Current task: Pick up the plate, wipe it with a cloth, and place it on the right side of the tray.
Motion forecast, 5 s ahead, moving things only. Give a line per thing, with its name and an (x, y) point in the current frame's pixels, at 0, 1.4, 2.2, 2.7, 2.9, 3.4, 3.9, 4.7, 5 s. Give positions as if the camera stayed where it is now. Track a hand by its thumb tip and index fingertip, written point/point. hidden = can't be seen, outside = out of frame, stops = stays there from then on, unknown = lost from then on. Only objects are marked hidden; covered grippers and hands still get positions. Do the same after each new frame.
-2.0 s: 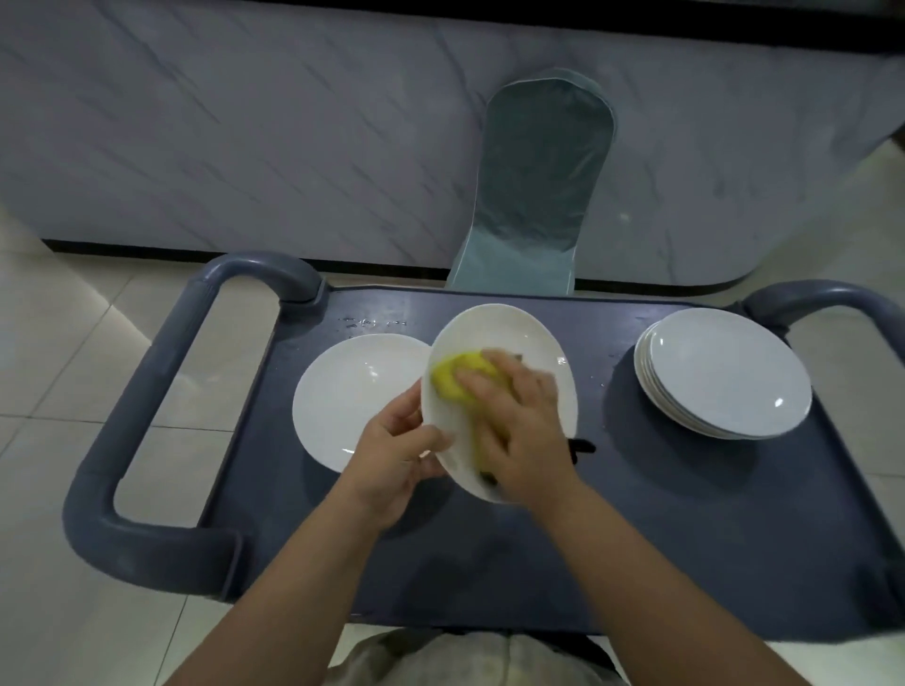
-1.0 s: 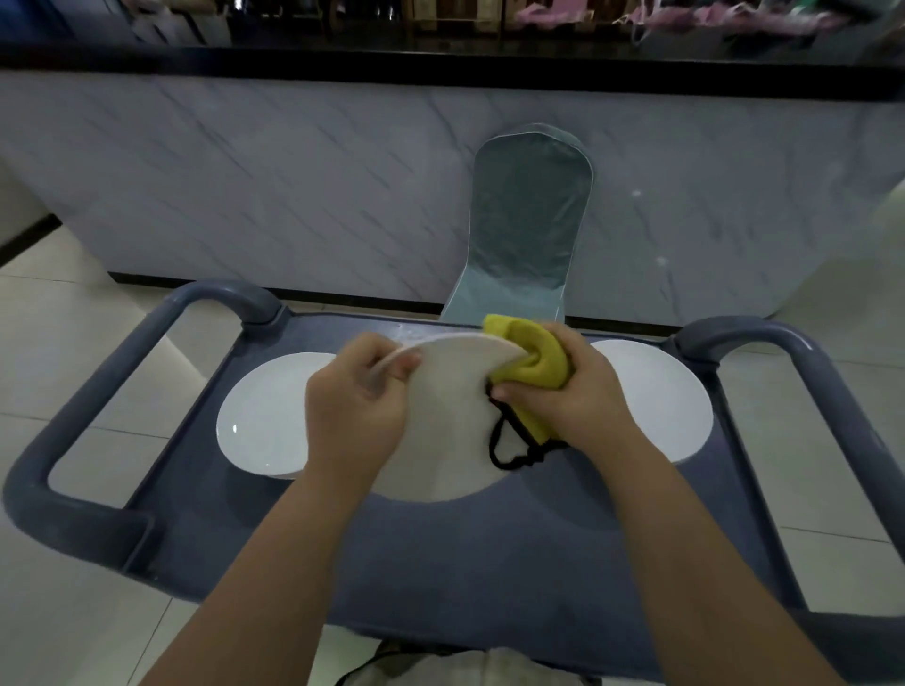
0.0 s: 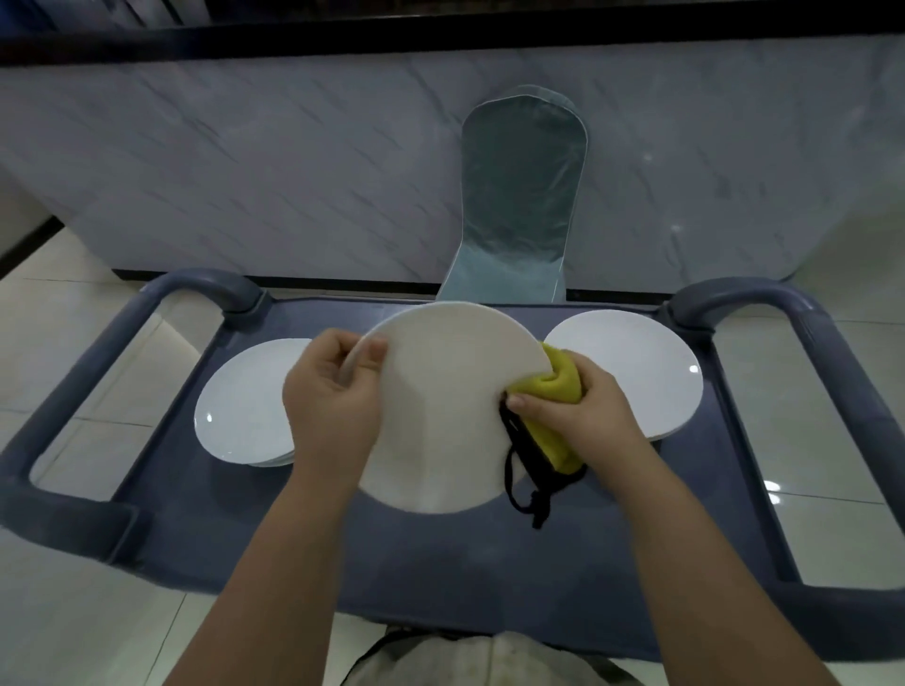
white round plate: (447, 407) (441, 471) (414, 372) (446, 460) (449, 436) (421, 478) (417, 446) (442, 395) (422, 358)
yellow cloth with black trim: (547, 413) (511, 421) (500, 439) (521, 397) (515, 362) (488, 418) (519, 411) (483, 415) (495, 389)
left hand: (374, 336)/(369, 369) (439, 398)/(428, 406) (299, 385)/(338, 386) (445, 375)/(444, 350) (403, 356)/(417, 369) (395, 413)/(395, 398) (367, 381)/(372, 392) (414, 410)/(430, 397) (417, 419)/(413, 377)
right hand: (503, 403)/(527, 357) (470, 436)/(485, 384) (465, 409)/(491, 373) (478, 408)/(483, 359) (473, 380)/(482, 318) (447, 436)/(459, 377) (476, 422)/(497, 368) (466, 429)/(469, 379) (484, 402)/(481, 363)

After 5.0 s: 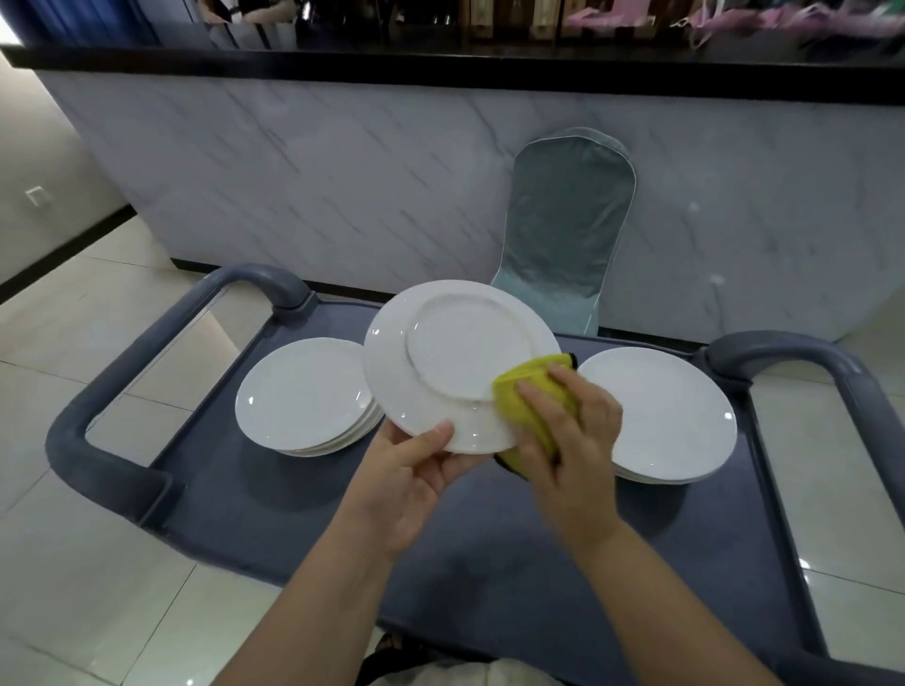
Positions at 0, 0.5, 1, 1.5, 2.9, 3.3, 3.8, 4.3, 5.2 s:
white round plate: (462, 366) (442, 356) (474, 402) (495, 408) (511, 369) (466, 369) (458, 369) (495, 395) (600, 445)
yellow cloth with black trim: (529, 405) (545, 406) (574, 386) (498, 343) (542, 321) (488, 439) (478, 406) (511, 429) (544, 352)
left hand: (451, 423)/(450, 384) (429, 420)/(427, 375) (435, 469)/(436, 401) (459, 450)/(451, 392) (470, 411)/(465, 367) (446, 396)/(441, 368) (428, 419)/(424, 374) (469, 436)/(459, 390) (575, 459)/(569, 400)
right hand: (518, 416)/(518, 378) (555, 389)/(544, 358) (563, 346)/(548, 323) (460, 307)/(444, 300) (524, 276)/(508, 265) (485, 438)/(466, 412) (483, 402)/(465, 383) (519, 436)/(491, 420) (551, 360)/(529, 354)

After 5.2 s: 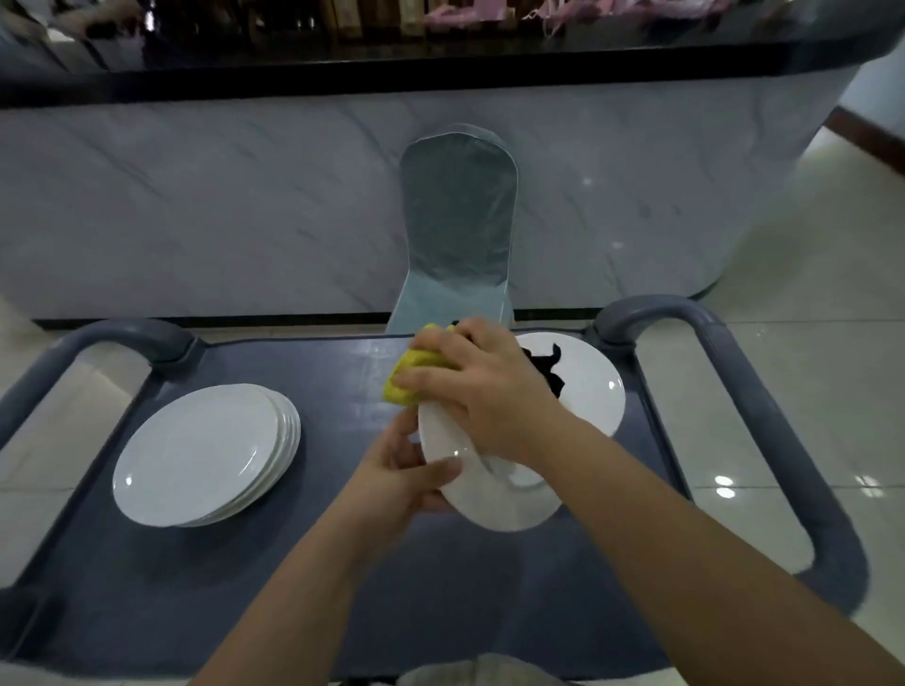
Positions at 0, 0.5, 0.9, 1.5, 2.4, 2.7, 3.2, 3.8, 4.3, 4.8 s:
white round plate: (495, 446) (490, 385) (549, 407) (547, 403) (540, 362) (538, 385) stops
white round plate: (197, 455) (197, 455) (197, 455) (197, 455) (197, 455) (197, 455) (197, 455) (219, 454) (175, 454) (150, 416)
yellow cloth with black trim: (421, 368) (514, 448) (629, 391) (569, 375) (639, 481) (598, 494) (376, 441) (264, 488) (262, 485) (240, 484)
left hand: (469, 467)/(459, 408) (470, 416)/(467, 385) (497, 440)/(510, 384) (513, 427)/(523, 382) (501, 404)/(540, 381) (497, 443)/(536, 424) (304, 420)/(291, 420) (160, 498)/(145, 534) (92, 493)/(76, 485) (77, 376)/(60, 370)
right hand: (429, 375)/(408, 373) (520, 449)/(496, 427) (637, 361)/(623, 338) (575, 370)/(563, 348) (647, 459)/(640, 430) (604, 473)/(596, 442) (374, 422)/(367, 405) (265, 469)/(246, 454) (263, 468)/(244, 451) (236, 468)/(232, 449)

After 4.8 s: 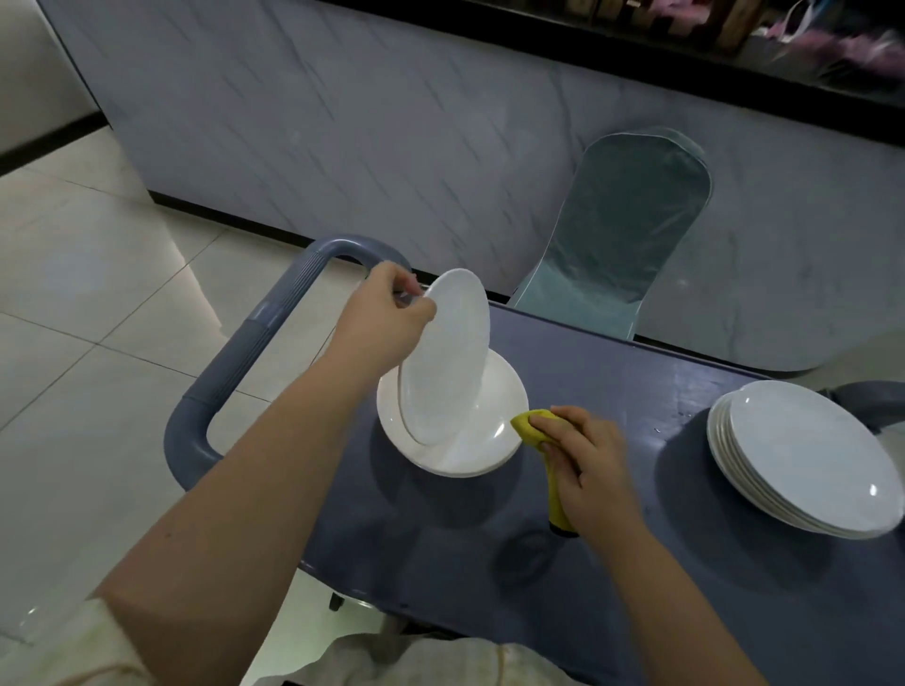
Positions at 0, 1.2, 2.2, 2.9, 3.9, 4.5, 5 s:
white round plate: (444, 356) (520, 413) (540, 408) (545, 438) (565, 412) (565, 420) (558, 436)
yellow cloth with black trim: (547, 460) (575, 481) (679, 435) (614, 394) (665, 377) (656, 394) (631, 411)
left hand: (428, 301)/(422, 291) (478, 482)/(474, 394) (496, 371)/(511, 356) (573, 386)/(550, 397) (556, 332)/(543, 343) (574, 349)/(565, 354) (595, 389)/(579, 394)
right hand: (549, 442)/(536, 419) (578, 483)/(561, 451) (684, 429)/(691, 387) (573, 426)/(599, 362) (618, 390)/(658, 335) (611, 400)/(651, 351) (592, 425)/(623, 375)

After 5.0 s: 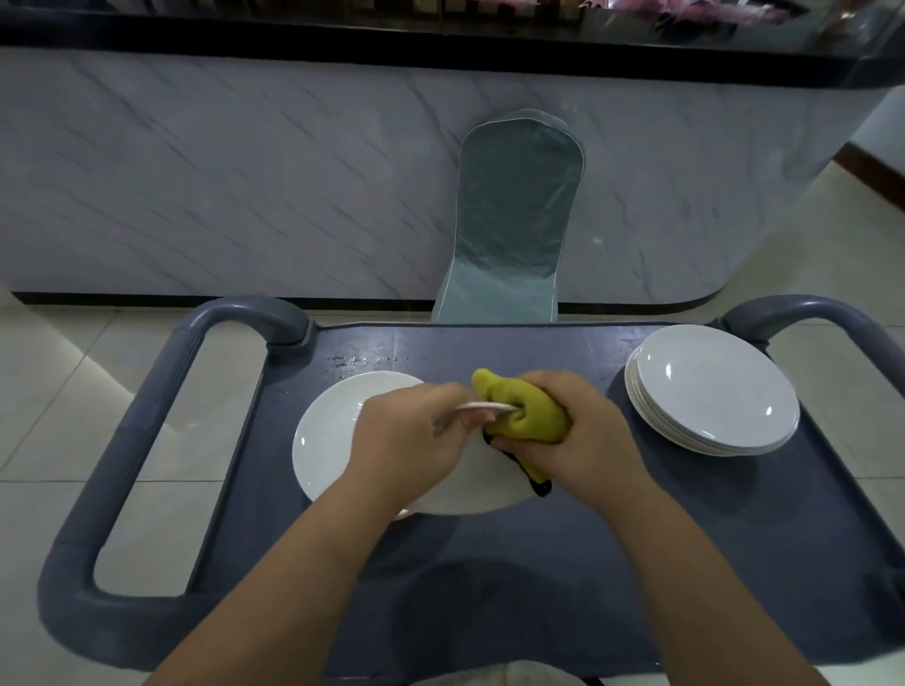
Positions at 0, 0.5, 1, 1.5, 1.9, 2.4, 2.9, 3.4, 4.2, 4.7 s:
white round plate: (470, 458) (468, 447) (511, 416) (484, 450) (486, 444) (525, 393) (515, 409) (523, 425) (537, 437) (514, 457)
yellow cloth with black trim: (525, 416) (524, 399) (605, 442) (554, 408) (544, 410) (620, 438) (607, 468) (620, 471) (645, 461) (605, 497)
left hand: (485, 405)/(475, 412) (457, 383)/(460, 397) (428, 356)/(415, 330) (490, 376)/(491, 385) (503, 384)/(494, 388) (430, 370)/(417, 366) (430, 349)/(440, 370) (452, 353)/(459, 359) (451, 374)/(431, 343) (470, 369)/(475, 386)
right hand: (491, 442)/(510, 382) (492, 422)/(513, 361) (570, 427)/(596, 390) (521, 428)/(541, 372) (506, 428)/(526, 370) (586, 413)/(611, 383) (580, 442)/(600, 404) (578, 447)/(605, 406) (604, 447)/(631, 403) (569, 481)/(595, 439)

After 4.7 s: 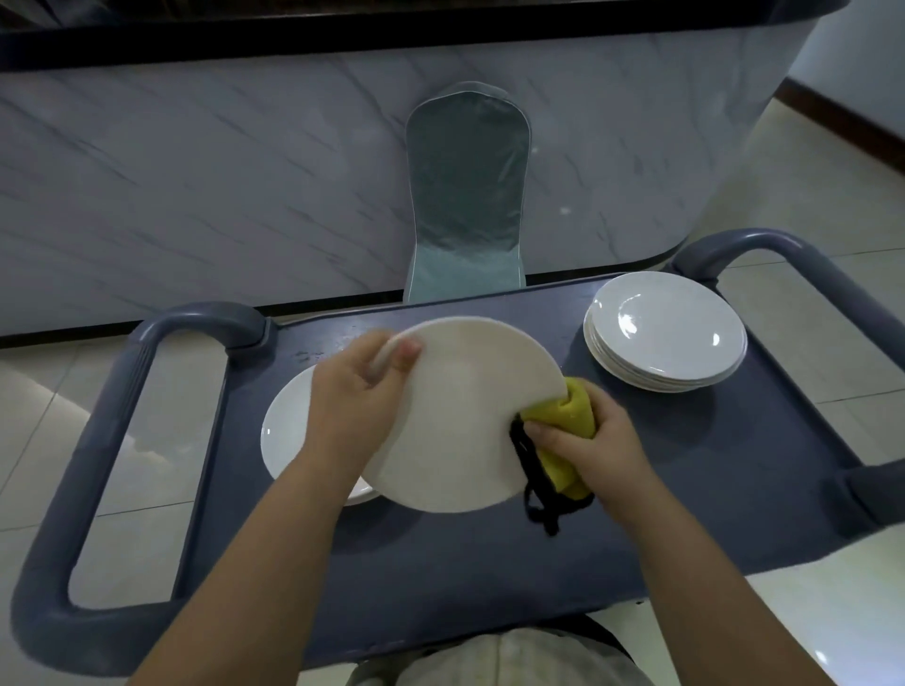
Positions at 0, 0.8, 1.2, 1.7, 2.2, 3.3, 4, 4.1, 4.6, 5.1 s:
white round plate: (464, 414) (474, 404) (505, 380) (491, 338) (524, 342) (605, 391) (608, 384) (588, 383) (562, 433) (571, 408)
yellow cloth with black trim: (557, 440) (536, 385) (545, 387) (566, 389) (631, 371) (637, 342) (609, 349) (598, 386) (601, 451) (630, 440)
left hand: (407, 334)/(415, 350) (497, 380)/(473, 374) (445, 380)/(481, 395) (504, 386)/(480, 356) (527, 391)/(499, 356) (592, 436)/(552, 388) (626, 429)/(571, 381) (604, 420)/(550, 378) (583, 469)/(526, 427) (589, 454)/(531, 407)
right hand: (522, 430)/(543, 387) (509, 399)/(512, 358) (544, 383)/(536, 360) (558, 393)/(553, 356) (633, 354)/(621, 320) (623, 305)/(596, 298) (603, 327)/(577, 299) (602, 381)/(559, 355) (616, 462)/(562, 450) (634, 440)/(596, 426)

